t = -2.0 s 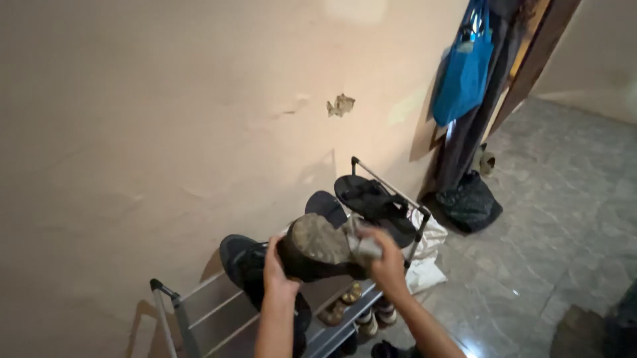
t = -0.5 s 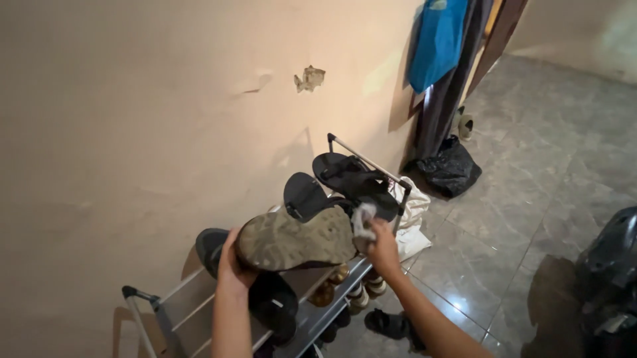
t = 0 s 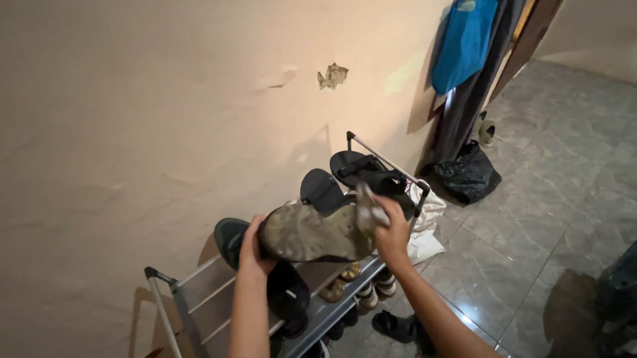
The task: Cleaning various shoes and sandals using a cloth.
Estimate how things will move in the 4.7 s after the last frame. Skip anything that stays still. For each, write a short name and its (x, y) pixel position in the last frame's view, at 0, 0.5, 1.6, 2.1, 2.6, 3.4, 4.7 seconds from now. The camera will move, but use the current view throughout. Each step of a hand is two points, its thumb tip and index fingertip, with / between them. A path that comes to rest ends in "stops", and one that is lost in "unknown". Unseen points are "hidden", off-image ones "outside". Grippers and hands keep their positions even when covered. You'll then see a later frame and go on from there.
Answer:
black and grey sneaker: (317, 234) (309, 226) (310, 233) (312, 231) (310, 219) (324, 212) (336, 218)
light grey cloth: (369, 211) (349, 213) (364, 218) (379, 234) (337, 226) (351, 253) (401, 232)
left hand: (262, 215)/(276, 213) (260, 210)/(274, 208) (260, 218)/(272, 218) (258, 217)/(271, 215) (269, 200)/(289, 200) (275, 193)/(291, 184) (289, 198)/(299, 193)
right hand: (381, 225)/(374, 196) (353, 236)/(342, 206) (371, 237)/(361, 215) (372, 251)/(376, 235) (343, 248)/(335, 224) (367, 262)/(352, 239) (393, 245)/(398, 229)

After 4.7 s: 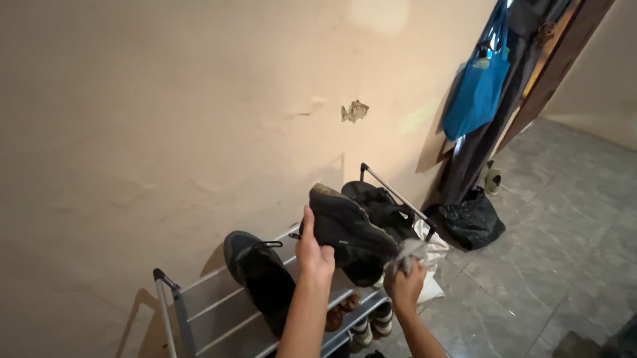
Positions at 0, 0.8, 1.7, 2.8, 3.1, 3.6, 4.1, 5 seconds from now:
black and grey sneaker: (348, 234) (342, 225) (328, 257) (320, 285) (330, 280) (327, 276) (331, 274) (339, 269)
light grey cloth: (406, 256) (371, 202) (296, 302) (349, 241) (349, 241) (349, 240) (357, 237) (373, 222)
left hand: (308, 210)/(316, 207) (314, 208)/(323, 206) (323, 223)/(321, 237) (345, 231)/(346, 240) (337, 225)/(346, 229) (337, 221)/(344, 232) (343, 221)/(345, 236) (350, 218)/(345, 232)
right hand: (398, 267)/(404, 253) (376, 227)/(382, 196) (319, 286)/(309, 268) (341, 196)/(359, 169) (326, 240)/(331, 198) (336, 252)/(334, 206) (351, 245)/(340, 213) (379, 229)/(375, 200)

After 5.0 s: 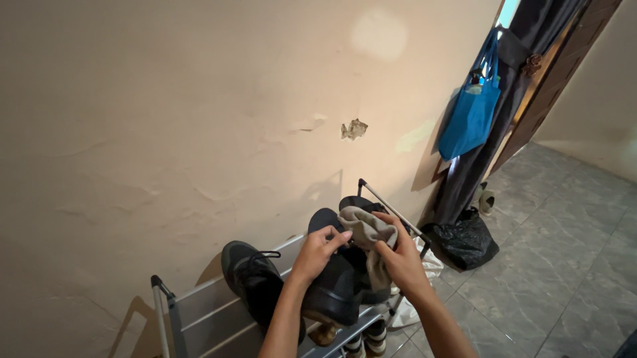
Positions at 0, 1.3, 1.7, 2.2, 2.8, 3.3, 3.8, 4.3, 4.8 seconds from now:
black and grey sneaker: (336, 283) (340, 283) (354, 293) (361, 258) (371, 212) (313, 251) (301, 259) (257, 275) (215, 301)
light grey cloth: (370, 237) (380, 248) (371, 249) (368, 231) (368, 230) (424, 205) (365, 202) (300, 198) (318, 313)
left hand: (348, 233)/(343, 246) (342, 236)/(332, 251) (366, 243)/(355, 257) (405, 278)/(385, 280) (319, 241)/(346, 231) (327, 265)/(335, 260) (330, 287)/(335, 274) (270, 280)/(273, 266) (199, 325)/(211, 308)
right hand: (376, 243)/(372, 215) (393, 253)/(388, 241) (368, 266)/(369, 246) (376, 257)/(372, 227) (370, 259)/(372, 238) (409, 207)/(406, 194) (371, 211)/(361, 190) (311, 200)/(301, 195) (295, 283)/(305, 280)

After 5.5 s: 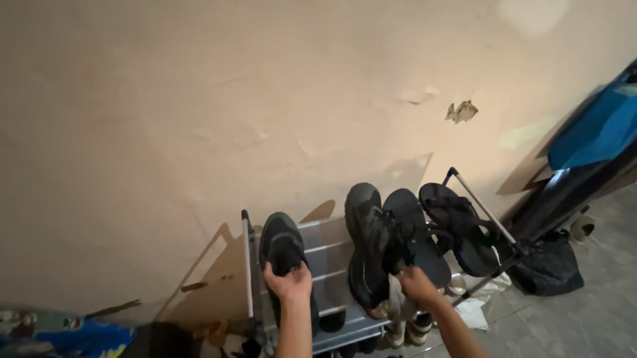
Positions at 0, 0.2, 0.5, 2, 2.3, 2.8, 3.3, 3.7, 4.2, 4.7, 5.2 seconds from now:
black and grey sneaker: (371, 249) (379, 242) (406, 249) (365, 220) (375, 216) (462, 295) (476, 307) (451, 268) (469, 266) (451, 241) (443, 223)
light grey cloth: (394, 301) (400, 315) (439, 314) (416, 251) (499, 226) (462, 182) (487, 201) (472, 199) (459, 197) (425, 229) (451, 208)
left hand: (267, 263)/(282, 251) (324, 226)/(313, 218) (391, 216)/(351, 160) (353, 206)/(308, 171) (315, 184)/(324, 167) (413, 228)/(438, 219) (425, 225)/(457, 217) (376, 195)/(404, 179) (416, 197)/(428, 176) (387, 189)/(390, 173) (403, 194)/(371, 162)
right hand: (398, 273)/(395, 274) (403, 283)/(402, 273) (427, 281)/(419, 268) (433, 265)/(429, 253) (544, 214)/(528, 206) (473, 196)/(458, 180) (487, 223)/(477, 208) (480, 288)/(467, 276) (459, 208)/(447, 216) (429, 279)/(428, 256) (466, 235)/(466, 209)

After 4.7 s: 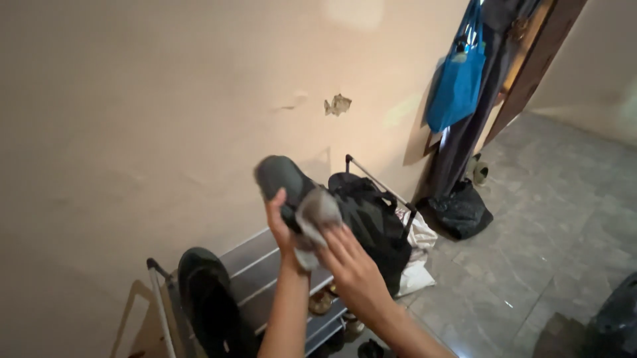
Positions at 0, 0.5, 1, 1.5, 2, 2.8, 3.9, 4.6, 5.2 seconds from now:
black and grey sneaker: (336, 224) (307, 209) (288, 223) (269, 214) (322, 259) (301, 239) (332, 292) (333, 284) (334, 278)
light grey cloth: (316, 221) (321, 195) (306, 197) (348, 206) (336, 160) (337, 209) (289, 195) (311, 183) (313, 170)
left hand: (279, 195)/(283, 180) (282, 195)/(249, 175) (249, 213)/(218, 198) (197, 225)/(211, 196) (249, 224)/(278, 193) (237, 227)/(255, 189) (300, 237)/(302, 198) (323, 244)/(318, 201) (308, 236)/(308, 194)
right hand: (332, 265)/(323, 244) (342, 215)/(331, 192) (322, 218)/(312, 193) (376, 247)/(347, 211) (366, 187)/(355, 177) (347, 244)/(334, 228) (309, 241)/(300, 222) (318, 196)/(316, 189) (320, 197)/(316, 179)

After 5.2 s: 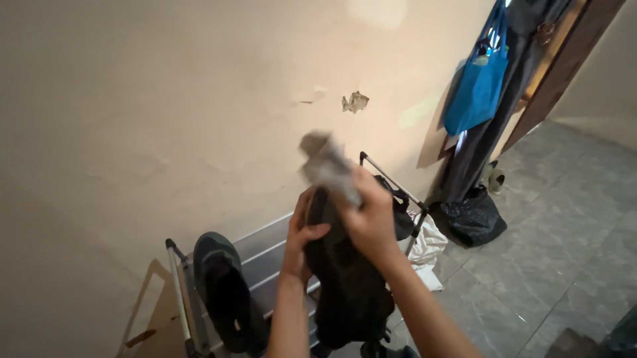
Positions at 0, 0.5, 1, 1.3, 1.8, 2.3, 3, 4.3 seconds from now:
black and grey sneaker: (346, 273) (313, 242) (309, 240) (321, 246) (317, 238) (305, 225) (302, 216) (349, 268)
light grey cloth: (329, 167) (329, 186) (334, 187) (325, 158) (337, 198) (318, 191) (348, 227) (361, 195)
left hand: (322, 231)/(321, 190) (296, 221)/(285, 179) (303, 219)/(284, 178) (308, 217)/(293, 182) (293, 220)/(272, 174) (291, 206)/(266, 174) (246, 216)/(255, 192) (301, 231)/(326, 214)
right hand: (335, 193)/(332, 176) (324, 216)/(328, 172) (332, 195)/(324, 200) (319, 189)/(320, 173) (333, 201)/(329, 197) (315, 216)/(316, 196) (339, 273)/(344, 250) (358, 219)/(352, 210)

